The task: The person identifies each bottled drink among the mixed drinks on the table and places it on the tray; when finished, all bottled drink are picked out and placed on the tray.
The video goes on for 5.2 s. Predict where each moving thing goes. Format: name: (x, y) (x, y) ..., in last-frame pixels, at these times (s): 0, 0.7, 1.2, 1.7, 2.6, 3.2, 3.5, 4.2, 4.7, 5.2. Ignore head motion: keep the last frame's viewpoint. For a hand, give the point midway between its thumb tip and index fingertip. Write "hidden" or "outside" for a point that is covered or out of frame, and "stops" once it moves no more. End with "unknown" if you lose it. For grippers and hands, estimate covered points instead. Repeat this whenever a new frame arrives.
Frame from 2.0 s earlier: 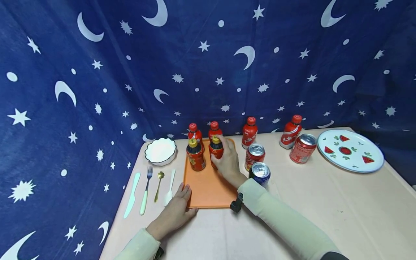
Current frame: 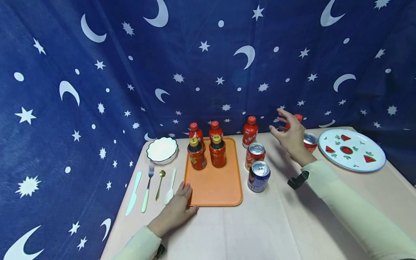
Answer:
red bottle with red cap: (250, 132) (250, 132) (250, 132) (250, 130) (250, 131) (253, 130) (259, 123) (259, 114) (235, 134) (206, 155)
right hand: (279, 118) (262, 123) (256, 125) (254, 125) (253, 125) (256, 123) (263, 115) (265, 105) (236, 124) (204, 148)

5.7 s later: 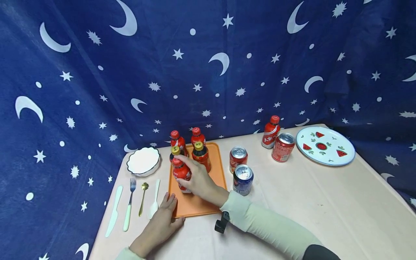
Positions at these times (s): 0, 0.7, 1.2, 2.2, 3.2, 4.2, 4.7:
right hand: (178, 168) (175, 173) (175, 175) (184, 172) (275, 112) (281, 120) (277, 122)

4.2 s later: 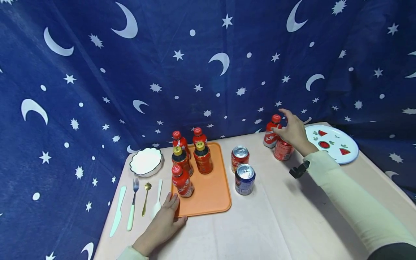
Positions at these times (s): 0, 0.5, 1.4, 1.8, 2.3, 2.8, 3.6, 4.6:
red bottle with red cap: (272, 131) (272, 131) (271, 131) (270, 120) (255, 121) (229, 137) (207, 172) (202, 177)
right hand: (282, 119) (278, 121) (277, 119) (277, 111) (262, 111) (234, 129) (206, 165) (201, 171)

